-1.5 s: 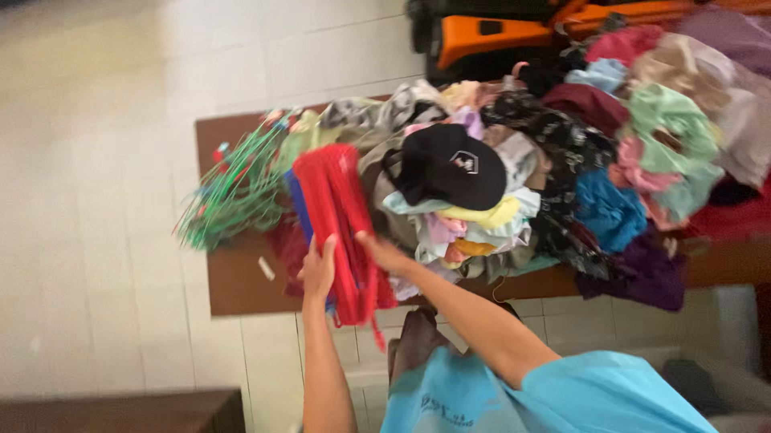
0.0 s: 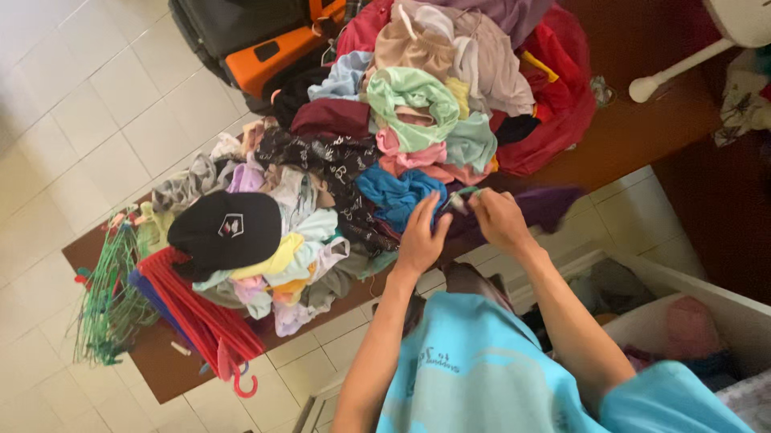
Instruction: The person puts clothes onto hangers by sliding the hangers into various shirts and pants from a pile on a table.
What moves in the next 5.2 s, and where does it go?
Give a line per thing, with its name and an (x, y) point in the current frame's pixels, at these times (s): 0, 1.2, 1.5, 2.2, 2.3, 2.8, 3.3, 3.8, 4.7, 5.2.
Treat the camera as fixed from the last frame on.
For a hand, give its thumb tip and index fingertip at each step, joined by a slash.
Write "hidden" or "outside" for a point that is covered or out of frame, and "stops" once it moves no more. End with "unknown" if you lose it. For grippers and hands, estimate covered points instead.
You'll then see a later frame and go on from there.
green wire hanger: (465, 192) (582, 155) (681, 197) (438, 214) (422, 202) (402, 203) (454, 218) (477, 208) (381, 221) (442, 199)
dark purple garment: (518, 210) (503, 193) (484, 197) (425, 185) stops
yellow wire hanger: hidden hidden hidden hidden hidden hidden hidden hidden (352, 266) (284, 268)
mint turquoise garment: (379, 261) (379, 261) (379, 261) (379, 261) (379, 261) (379, 261) (379, 261) (383, 247) (368, 279) (359, 351)
left hand: (446, 217)/(437, 195) (441, 229)/(443, 222) (444, 157)/(441, 150) (346, 211)/(369, 198) (335, 221)/(347, 204) (331, 233)/(338, 226) (366, 259)/(368, 254) (380, 257)/(366, 260) (299, 277)/(325, 276) (333, 301)/(304, 277)
right hand: (471, 205)/(481, 207) (630, 157)/(612, 153) outside/(757, 191) (494, 174)/(481, 183) (482, 174)/(470, 183) (477, 193)/(465, 199) (506, 184)/(492, 197) (500, 202)/(492, 210) (374, 265)/(362, 256) (390, 227)/(394, 217)

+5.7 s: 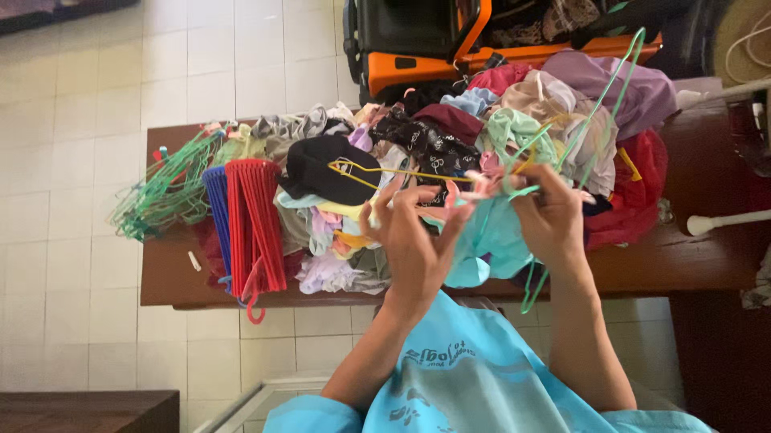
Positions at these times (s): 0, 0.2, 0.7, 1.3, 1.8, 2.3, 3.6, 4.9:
green wire hanger: (584, 162) (573, 154) (585, 149) (650, 171) (626, 119) (523, 157) (382, 254) (385, 229)
dark purple garment: (530, 259) (530, 259) (530, 259) (530, 259) (530, 259) (530, 259) (534, 213) (637, 160)
yellow wire hanger: (434, 178) (441, 188) (455, 194) (418, 185) (261, 197) (348, 218) (377, 225) (396, 235)
mint turquoise garment: (492, 241) (489, 243) (490, 246) (510, 229) (473, 212) (431, 197) stops
maroon pants: (449, 123) (449, 123) (449, 123) (449, 123) (449, 123) (449, 123) (449, 123) (389, 172)
blue shirt with white trim: (454, 180) (454, 180) (454, 180) (454, 180) (454, 180) (454, 180) (454, 180) (519, 107)
left hand: (474, 209)/(429, 191) (475, 221)/(464, 169) (441, 209)/(442, 185) (404, 192)/(401, 187) (247, 210)/(270, 199) (350, 226)/(355, 218) (376, 209)/(385, 212) (405, 166)/(376, 150)
right hand: (509, 182)/(505, 177) (506, 199)/(500, 188) (512, 200)/(506, 193) (615, 175)/(607, 184) (544, 137)/(537, 129) (521, 106)/(501, 108) (502, 220)/(506, 201) (610, 166)/(624, 161)

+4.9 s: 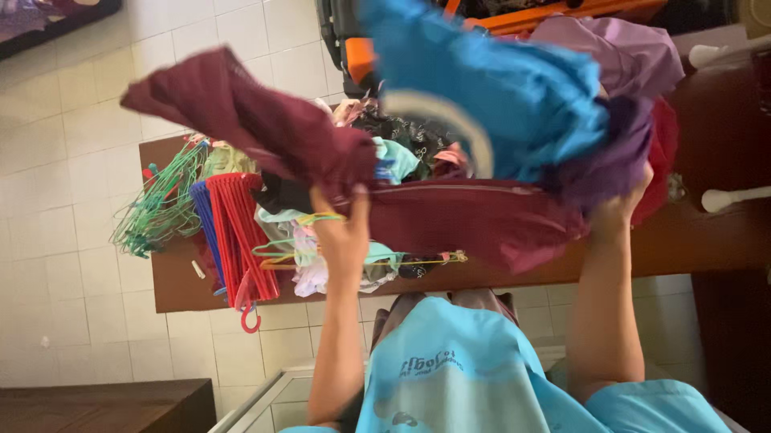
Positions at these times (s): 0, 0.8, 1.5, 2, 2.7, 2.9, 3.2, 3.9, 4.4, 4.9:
green wire hanger: (349, 255) (337, 259) (303, 248) (333, 204) (334, 202) (326, 191) (332, 204) (357, 216) (388, 218) (319, 206)
dark purple garment: (608, 156) (538, 274) stops
yellow wire hanger: (361, 260) (331, 263) (291, 267) (346, 205) (346, 207) (332, 201) (351, 205) (378, 209) (402, 209) (313, 208)
maroon pants: (361, 180) (340, 189) (398, 172) (377, 174) stops
blue shirt with white trim: (494, 90) (435, 129) (470, 96) (489, 161) (513, 167) (519, 170) (533, 173) (549, 185) (548, 187) (510, 170)
green wire hanger: hidden hidden (566, 116) (531, 146) (564, 158) (563, 155) (571, 151) (586, 163) (678, 103) (561, 222)
left hand: (361, 187)/(331, 172) (375, 210)/(373, 210) (431, 141)/(395, 126) (443, 121)/(436, 126) (429, 102)/(419, 117) (442, 114)/(431, 123) (443, 115)/(430, 125) (468, 181)/(469, 166) (500, 141)/(493, 141) (406, 166)/(416, 169)
right hand: (595, 147)/(611, 139) (434, 175)/(421, 147) (551, 115)/(538, 113) (537, 172)/(530, 163) (578, 170)/(572, 165) (584, 169)/(575, 168) (621, 150)/(620, 138) (662, 142)/(673, 120) (716, 98)/(697, 90) (614, 154)/(579, 169)

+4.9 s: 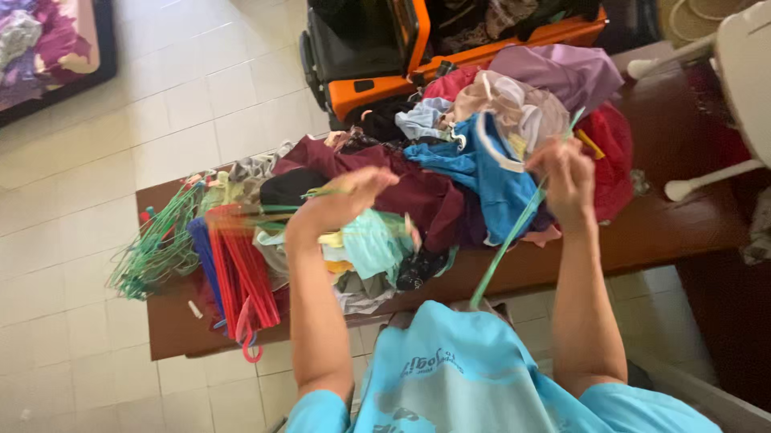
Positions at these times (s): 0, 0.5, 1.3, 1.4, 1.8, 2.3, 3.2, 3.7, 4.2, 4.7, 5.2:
green wire hanger: (307, 219) (360, 251) (388, 283) (375, 287) (284, 298) (291, 266) (301, 268) (294, 270) (278, 275) (279, 280) (263, 286)
yellow wire hanger: (301, 221) (361, 258) (384, 294) (374, 298) (284, 314) (277, 280) (302, 276) (295, 278) (275, 284) (277, 288) (259, 301)
maroon pants: (398, 183) (398, 183) (364, 200) (368, 204) (367, 174) (422, 138) (395, 220) (374, 213) (364, 216) (360, 214) (371, 219)
green wire hanger: (524, 216) (378, 249) (405, 281) (398, 281) (289, 290) (296, 259) (304, 264) (297, 266) (281, 270) (282, 275) (266, 281)
blue clothespin: hidden hidden (396, 185) (396, 185) (396, 185) (396, 185) (411, 191) (399, 247) (395, 227) (396, 229) (373, 212)
left hand: (383, 176)/(393, 181) (320, 226)/(346, 243) (353, 220)/(359, 218) (355, 227)/(359, 221) (332, 225)/(315, 214) (353, 194)/(346, 189) (372, 211)/(376, 209) (363, 208)/(362, 196) (346, 204)/(346, 196) (342, 204)/(342, 197) (293, 197)/(305, 203)
right hand: (557, 152)/(533, 169) (381, 205)/(371, 200) (403, 192)/(410, 198) (401, 192)/(407, 205) (423, 171)/(414, 161) (458, 143)/(450, 135) (425, 179)/(420, 184) (405, 246)/(409, 234) (401, 230)/(416, 223) (392, 242)/(409, 210) (428, 242)/(422, 233)

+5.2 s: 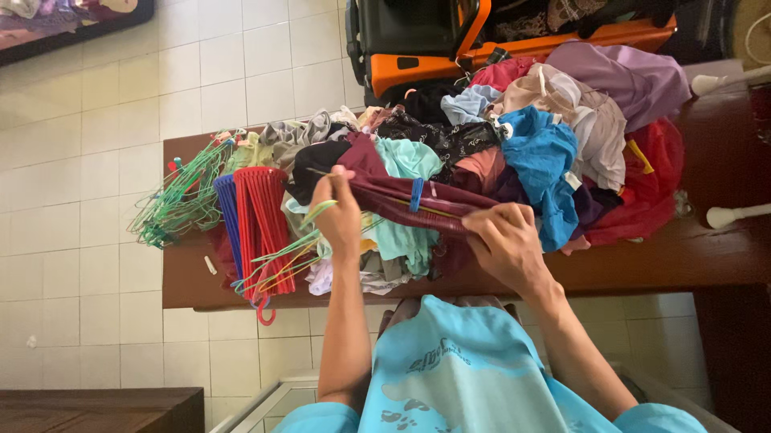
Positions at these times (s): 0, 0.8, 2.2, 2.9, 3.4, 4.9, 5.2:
green wire hanger: (295, 253) (307, 244) (359, 255) (468, 228) (368, 248) stops
yellow wire hanger: (289, 267) (302, 263) (352, 266) (477, 245) (357, 249) (367, 255) (368, 259)
maroon pants: (416, 202) (411, 198) (539, 158) (539, 158) (481, 167) (477, 126) (477, 126)
blue shirt with white trim: (541, 168) (541, 168) (541, 168) (541, 168) (522, 157) (497, 225) (497, 225)
green wire hanger: (299, 248) (310, 238) (366, 246) (464, 219) (376, 252) stops
yellow wire hanger: (410, 202) (424, 252) (471, 251) (484, 259) (364, 242) (372, 254) (373, 256)
blue clothespin: (417, 195) (363, 186) (401, 189) (478, 233) hidden hidden hidden
pale pink garment: (600, 138) (600, 138) (600, 138) (600, 138) (600, 138) (584, 89) (580, 86)
mauve garment: (624, 79) (624, 79) (624, 79) (624, 79) (624, 79) (624, 79) (655, 21)
left hand: (338, 168)/(347, 176) (338, 150)/(358, 168) (389, 165)/(400, 179) (466, 218)/(476, 235) (357, 220)/(369, 221) (389, 214)/(393, 216) (395, 216)/(398, 217)
right hand: (469, 234)/(466, 225) (419, 255)/(420, 244) (490, 304)/(491, 293) (459, 184)/(448, 188) (483, 165)/(485, 155) (555, 139)/(571, 124) (537, 152)/(555, 141)

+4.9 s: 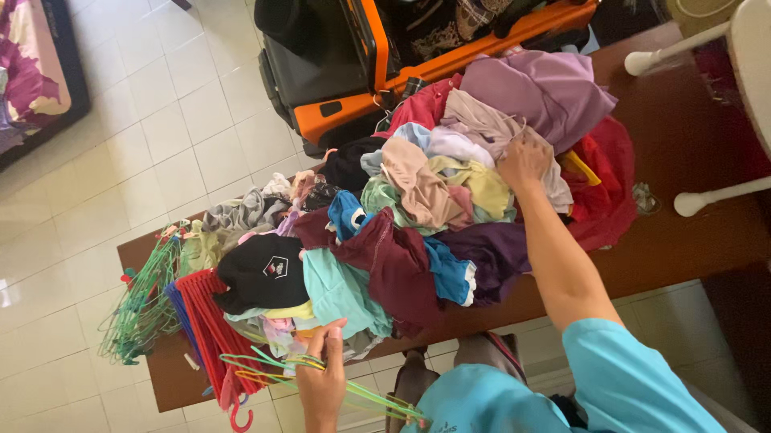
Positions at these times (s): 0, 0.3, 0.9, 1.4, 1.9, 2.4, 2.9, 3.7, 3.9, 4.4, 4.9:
green wire hanger: (323, 379) (324, 384) (385, 318) (352, 333) (323, 341) (318, 340) (366, 325) (380, 315) (363, 318) (384, 333) (382, 337)
yellow wire hanger: (319, 388) (321, 394) (392, 330) (354, 344) (322, 351) (316, 352) (375, 342) (374, 326) (366, 330) (380, 341) (376, 346)
green wire hanger: (328, 374) (328, 380) (384, 307) (354, 325) (324, 333) (322, 334) (365, 316) (384, 310) (366, 312) (388, 327) (386, 331)
yellow wire hanger: (325, 384) (326, 389) (384, 297) (343, 316) (320, 324) (323, 323) (374, 333) (379, 320) (369, 324) (384, 337) (379, 341)
pale pink garment: (506, 144) (490, 163) (449, 298) (439, 295) (439, 323) (443, 323) (459, 241) (445, 288) (447, 280) (449, 281) (443, 282)
teal clothespin: hidden hidden hidden (411, 255) (436, 243) hidden hidden (465, 274) (483, 265) (498, 232) (501, 251)
mauve garment: (540, 94) (538, 109) (535, 209) stops
left hand: (334, 331)/(342, 323) (339, 335)/(346, 326) (436, 250)/(425, 239) (416, 276)/(412, 280) (456, 315)/(441, 316) (446, 308)/(433, 305) (408, 256)/(398, 256) (442, 259)/(424, 260) (449, 269)/(439, 261) (431, 273)/(425, 273) (426, 280)/(420, 280)
right hand: (506, 153)/(519, 133) (488, 180)/(505, 163) (447, 280)/(434, 264) (507, 228)/(505, 218) (434, 254)/(432, 236) (466, 256)/(450, 243) (540, 192)/(536, 206) (452, 271)/(456, 265) (474, 266)/(475, 258) (487, 246)/(493, 234) (491, 261)/(501, 248)

